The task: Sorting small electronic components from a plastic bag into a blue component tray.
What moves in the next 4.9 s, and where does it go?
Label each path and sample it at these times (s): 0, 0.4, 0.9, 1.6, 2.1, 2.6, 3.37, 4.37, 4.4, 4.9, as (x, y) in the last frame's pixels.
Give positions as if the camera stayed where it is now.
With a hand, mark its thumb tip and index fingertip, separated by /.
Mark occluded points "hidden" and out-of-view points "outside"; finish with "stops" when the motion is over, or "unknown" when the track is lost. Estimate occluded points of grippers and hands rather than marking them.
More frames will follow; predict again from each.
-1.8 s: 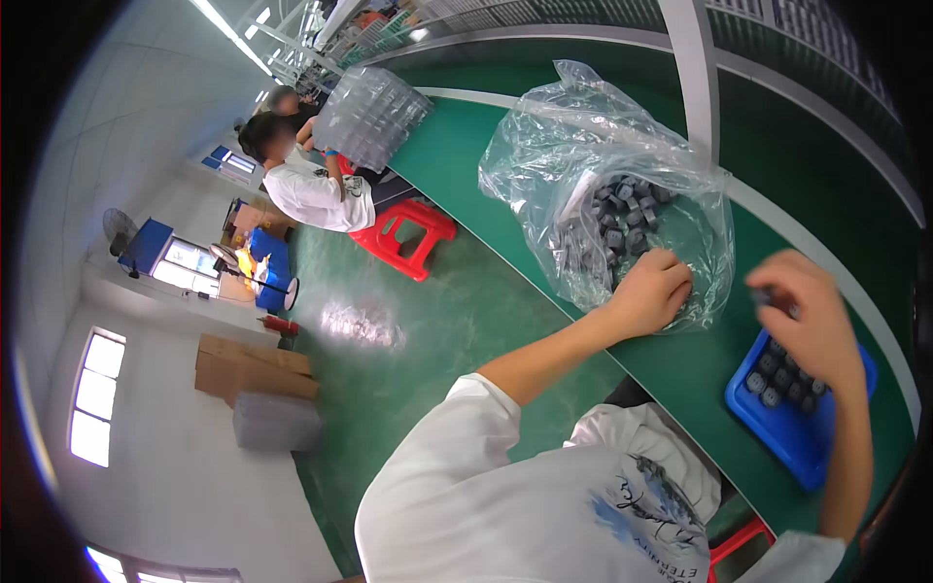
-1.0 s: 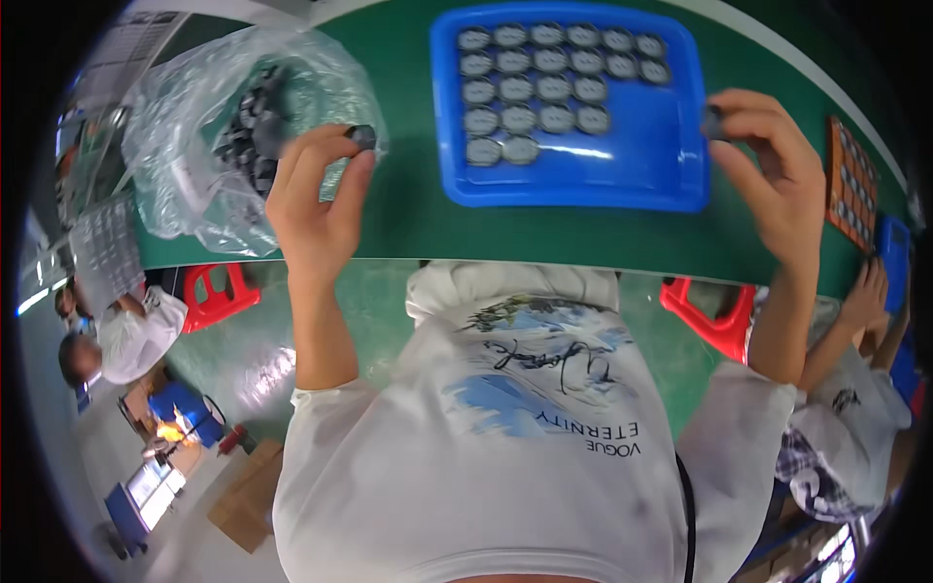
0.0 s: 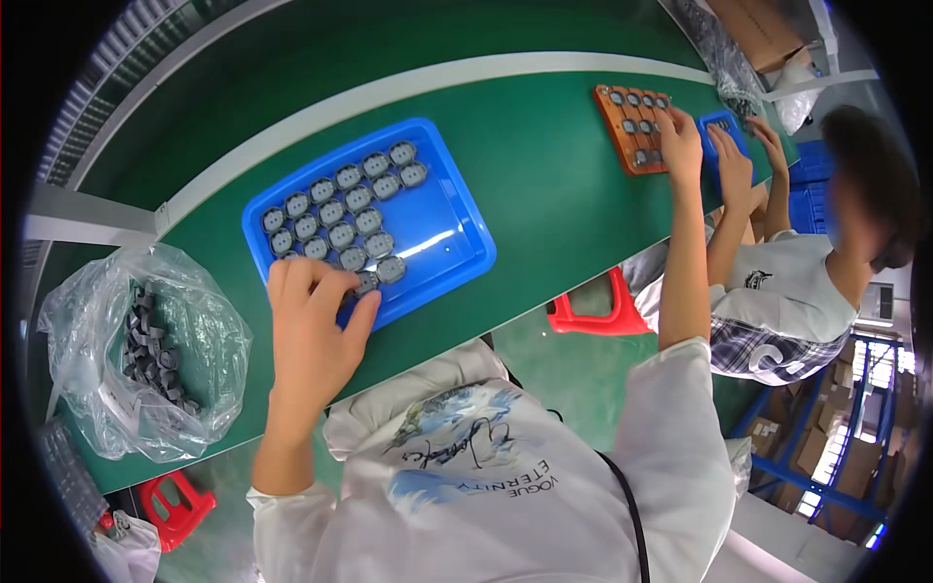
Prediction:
blue plastic tray: (369, 222) (369, 222) (369, 222) (349, 237) (357, 240) (395, 202) (415, 200) (423, 198) (410, 202) (396, 213)
orange fixture plate: (637, 128) (639, 125) (405, 36) (173, 119) (156, 128) (134, 141) (156, 125) (120, 173) stops
small gray round component: (366, 283) (384, 257) stops
left hand: (362, 297)/(350, 291) (262, 341)/(264, 340) (310, 322)/(297, 318) (312, 313)/(291, 300) (320, 322)/(283, 301) (300, 261)/(282, 229) (213, 110)/(217, 119) (325, 219)/(307, 187) (311, 224)/(292, 195) (334, 291)/(318, 228)
right hand: (652, 112)/(662, 110) (677, 116)/(675, 130) (470, 8)/(493, 28) (231, 20)/(234, 30) (274, 15)/(277, 33) (476, 85)/(435, 92) (489, 95)/(468, 91) (504, 108)/(489, 97) (487, 106)/(473, 95) (464, 108)/(459, 99)

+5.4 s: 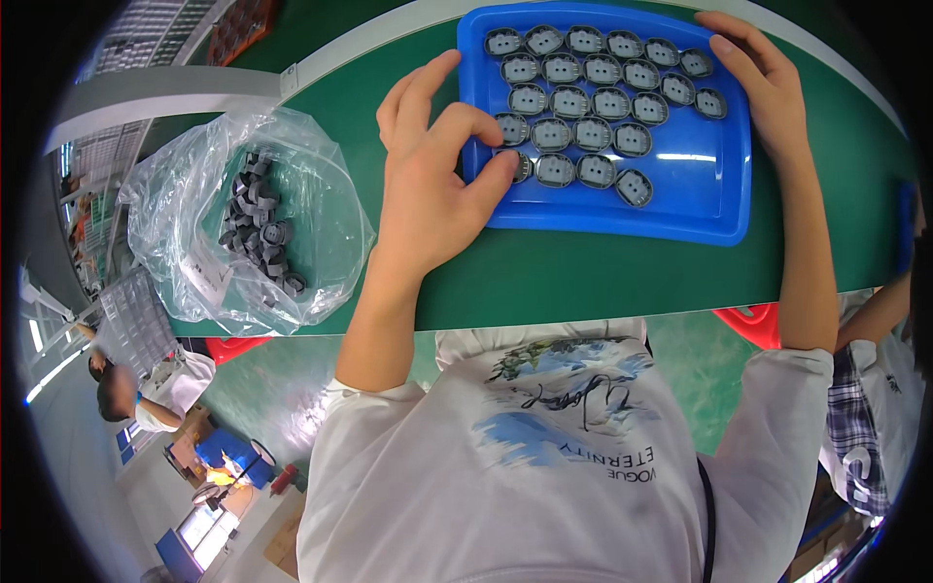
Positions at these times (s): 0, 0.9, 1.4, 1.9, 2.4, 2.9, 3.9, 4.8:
left hand: (505, 164)/(497, 143) (523, 171)/(517, 93) (522, 149)/(522, 85) (513, 82)/(500, 36) (506, 21)/outside (517, 25)/outside (480, 32)/(487, 7) (494, 56)/(477, 3)

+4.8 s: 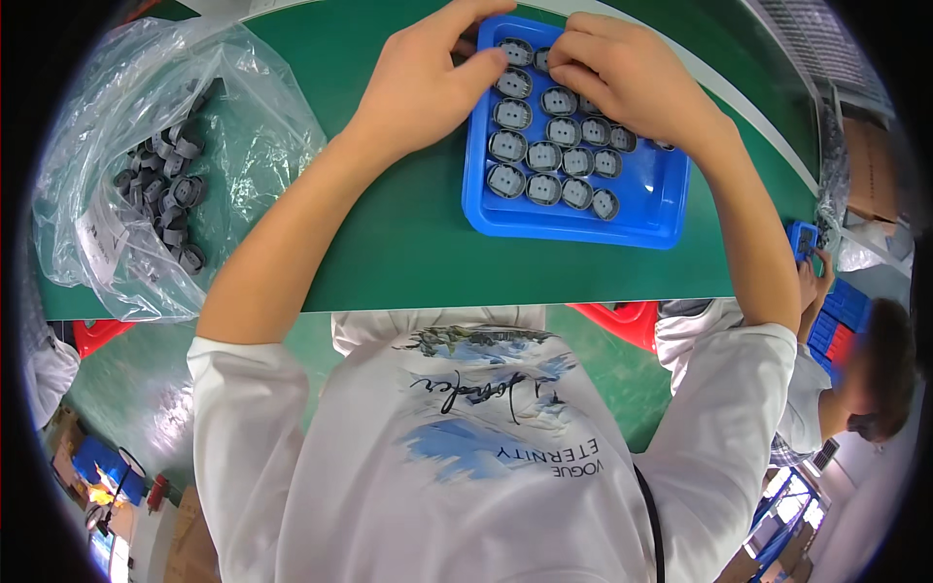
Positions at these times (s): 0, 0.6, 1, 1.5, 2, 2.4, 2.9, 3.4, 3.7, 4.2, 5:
left hand: (509, 61)/(511, 7) (520, 65)/(516, 4) (524, 68)/(520, 3) (513, 69)/(512, 4) (520, 58)/outside (519, 61)/outside (521, 117)/outside (519, 132)/(536, 2) (521, 149)/(547, 5) (505, 182)/(597, 72) (517, 187)/(583, 85)
right hand: (568, 73)/(569, 63) (574, 112)/(571, 96) (562, 107)/(555, 90) (579, 120)/(572, 99) (568, 142)/(559, 123) (564, 141)/(554, 122) (556, 189)/(557, 156) (557, 184)/(556, 147) (558, 210)/(558, 185) unknown

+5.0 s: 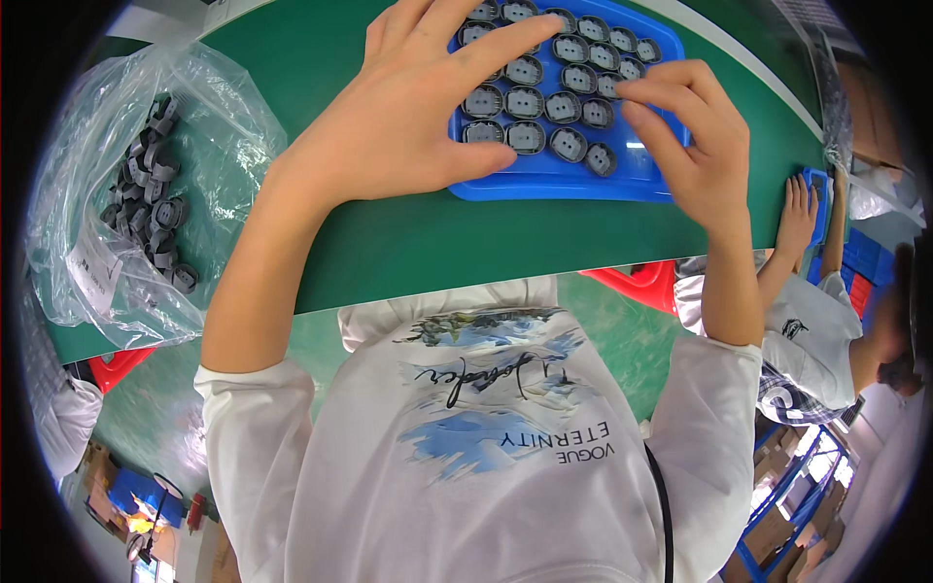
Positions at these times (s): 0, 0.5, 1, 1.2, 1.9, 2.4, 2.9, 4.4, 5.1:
left hand: (499, 148)/(552, 32) (535, 56)/(549, 32) (569, 53)/(574, 37) (554, 54)/(564, 39) (532, 68)/(570, 46) (461, 51)/(493, 22) (520, 63)/(565, 22) (522, 66)/(559, 22) (532, 95)/(569, 47)
right hand: (625, 115)/(621, 93) (581, 156)/(583, 134) (577, 104)/(574, 70) (572, 118)/(575, 80) (551, 120)/(554, 78) (552, 126)/(551, 77) (554, 129)/(559, 74) (580, 138)/(564, 82) (556, 188)/(571, 121)

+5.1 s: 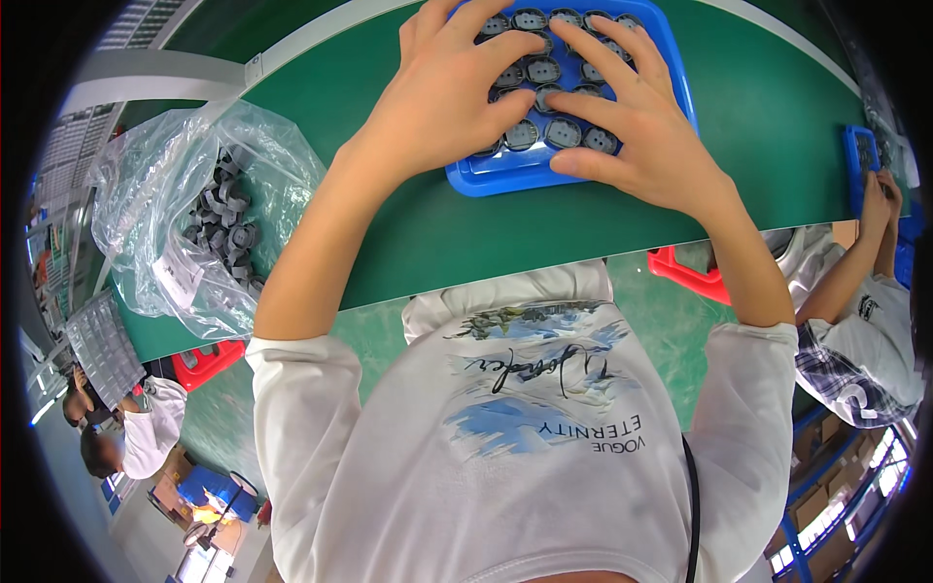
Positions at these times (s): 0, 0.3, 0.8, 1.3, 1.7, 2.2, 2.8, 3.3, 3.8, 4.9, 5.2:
small gray round component: (601, 141) (601, 141) (601, 141) (595, 144) (590, 146) (588, 138) stops
left hand: (524, 95)/(540, 42) (533, 80)/(545, 30) (514, 93)/(532, 48) (536, 126)/(539, 103) (543, 129)/(555, 105) (553, 145)/(544, 134) (548, 106)/(556, 90) (544, 51)/(549, 43) (549, 49)/(553, 38) (527, 23)/(557, 10) (519, 29)/(548, 17)
right hand: (559, 174)/(565, 109) (541, 175)/(552, 100) (576, 178)/(570, 119) (582, 170)/(567, 118) (603, 136)/(617, 123) (593, 126)/(609, 118) (597, 133)/(615, 128) (591, 88)/(596, 79) (587, 87)/(588, 78) (552, 73)/(549, 44) (589, 64)/(586, 33)

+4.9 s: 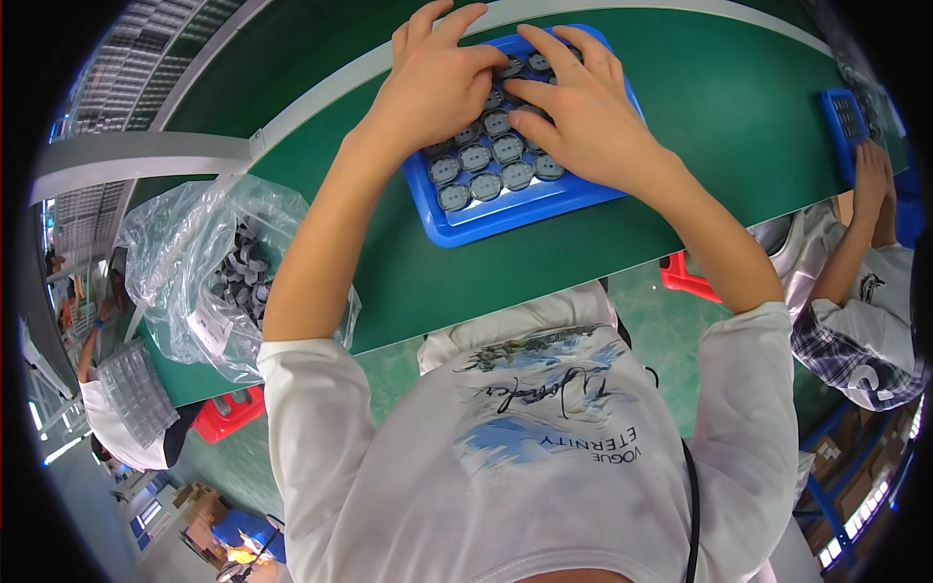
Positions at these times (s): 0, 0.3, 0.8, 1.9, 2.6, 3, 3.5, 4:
left hand: (491, 71)/(515, 53) (486, 77)/(511, 60) (522, 69)/(541, 54) (534, 106)/(558, 82) (474, 114)/(481, 85) (406, 198)/(404, 166) (423, 227)/(414, 204) (429, 229)/(417, 207)
right hand: (522, 114)/(516, 86) (553, 99)/(547, 69) (581, 87)/(572, 62) (591, 80)/(581, 55) (532, 93)/(586, 58) (587, 80)/(585, 51) (545, 142)/(549, 103) (550, 150)/(559, 103)

